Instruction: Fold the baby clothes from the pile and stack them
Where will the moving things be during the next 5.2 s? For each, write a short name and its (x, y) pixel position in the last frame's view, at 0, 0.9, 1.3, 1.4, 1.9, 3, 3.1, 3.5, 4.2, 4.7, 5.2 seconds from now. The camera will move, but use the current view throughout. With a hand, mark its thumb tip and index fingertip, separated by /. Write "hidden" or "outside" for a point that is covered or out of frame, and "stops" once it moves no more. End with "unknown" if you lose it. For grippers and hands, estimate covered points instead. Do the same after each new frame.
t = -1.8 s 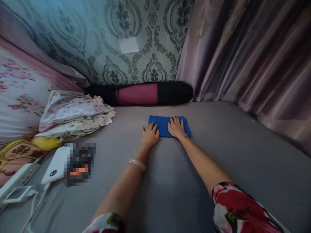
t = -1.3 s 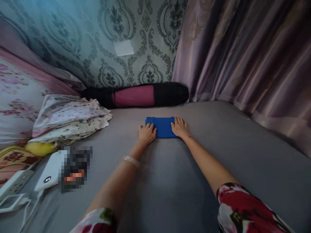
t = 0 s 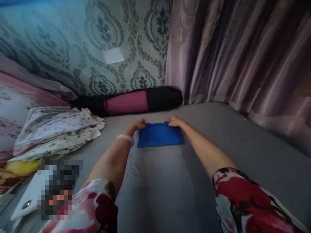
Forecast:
blue folded baby garment: (160, 135) (157, 147) (157, 156) stops
left hand: (145, 128)/(146, 126) (136, 144)/(141, 140) (135, 165)/(147, 157) (135, 168)/(148, 159) (147, 149)/(150, 144) (154, 142)/(152, 135) (155, 143)/(153, 135) (155, 144)/(153, 136) (155, 143)/(149, 136) (147, 142)/(143, 136) (148, 144)/(143, 137)
right hand: (169, 126)/(169, 125) (180, 139)/(173, 137) (183, 157)/(171, 152) (184, 159)/(170, 154) (167, 145)/(161, 143) (157, 143)/(156, 135) (156, 144)/(155, 135) (156, 145)/(155, 136) (159, 142)/(162, 134) (166, 140)/(168, 133) (167, 142)/(169, 134)

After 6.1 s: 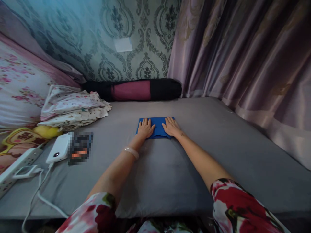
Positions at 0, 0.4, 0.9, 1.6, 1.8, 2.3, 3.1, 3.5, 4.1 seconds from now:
left hand: (154, 125)/(150, 119) (158, 125)/(155, 120) (157, 127)/(155, 122) (146, 134)/(141, 128) (142, 132)/(140, 128) (138, 133)/(137, 130) (130, 132)/(131, 129) (131, 130)/(133, 126) (147, 133)/(147, 127)
right hand: (163, 123)/(166, 118) (160, 124)/(161, 119) (160, 125)/(161, 119) (152, 125)/(154, 120) (151, 124)/(154, 119) (144, 124)/(148, 118) (135, 126)/(138, 120) (136, 125)/(137, 120) (149, 125)/(151, 118)

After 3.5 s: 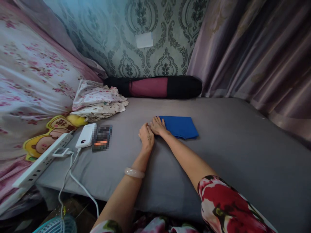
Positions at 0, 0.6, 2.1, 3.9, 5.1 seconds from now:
blue folded baby garment: (175, 127) (175, 127) (175, 127) (174, 128) (241, 135)
left hand: (147, 127)/(148, 123) (162, 131)/(162, 126) (163, 132)/(162, 126) (155, 124)/(154, 124) unknown
right hand: (151, 122)/(152, 118) (164, 123)/(166, 117) (177, 120)/(181, 116) (190, 123)/(191, 124) (269, 128)/(264, 130)

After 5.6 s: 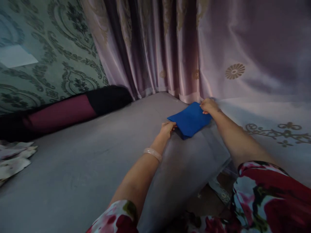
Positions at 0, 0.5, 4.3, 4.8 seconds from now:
white baby shirt with pink hearts and collar: (10, 150) (10, 150) outside outside
left hand: (176, 123)/(176, 124) (174, 126)/(175, 127) outside outside

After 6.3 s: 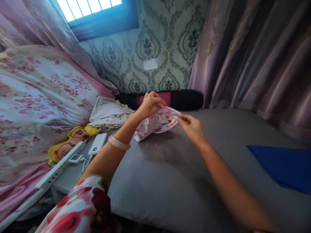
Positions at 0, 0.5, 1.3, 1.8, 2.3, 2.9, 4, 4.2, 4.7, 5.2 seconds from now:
white baby shirt with pink hearts and collar: (156, 122) (179, 137) (181, 143) (183, 145) (183, 143) (179, 130) (178, 111) (179, 110) (179, 104) (178, 116)
left hand: (163, 106)/(165, 107) (177, 124)/(172, 127) (175, 123)/(174, 124) (174, 138)/(171, 137) (161, 128)/(161, 130) (152, 110)/(150, 110) (158, 82)/(155, 82) (156, 83)/(153, 83) (157, 87)/(156, 89) (164, 88)/(162, 90)
right hand: (177, 119)/(177, 118) (191, 119)/(191, 121) (184, 128)/(184, 130) (188, 126)/(187, 128) (194, 128)/(191, 129) (209, 114)/(209, 115) (213, 73)/(209, 77) (210, 76)/(208, 80) (204, 83)/(204, 88) (205, 89)/(204, 93)

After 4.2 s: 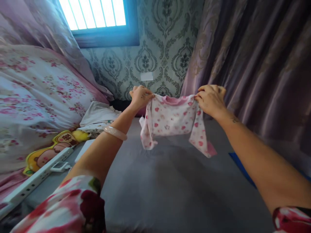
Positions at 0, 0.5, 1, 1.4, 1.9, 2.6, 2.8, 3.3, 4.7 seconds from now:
white baby shirt with pink hearts and collar: (172, 118) (172, 114) (171, 124) (172, 126) (171, 119) (165, 157) (165, 159) (165, 160) (164, 152)
left hand: (153, 94)/(150, 94) (154, 98)/(152, 99) (160, 100)/(158, 101) (158, 99)/(156, 100) (154, 97)/(152, 98) (154, 121)/(153, 122) (154, 128)/(154, 129) (154, 130)/(154, 131) (160, 127)/(158, 126)
right hand: (197, 93)/(195, 96) (192, 98)/(193, 102) (193, 103)/(192, 106) (194, 99)/(194, 102) (196, 98)/(195, 101) (187, 123)/(186, 125) (184, 131)/(183, 132) (182, 132)/(181, 133) (176, 126)/(177, 125)

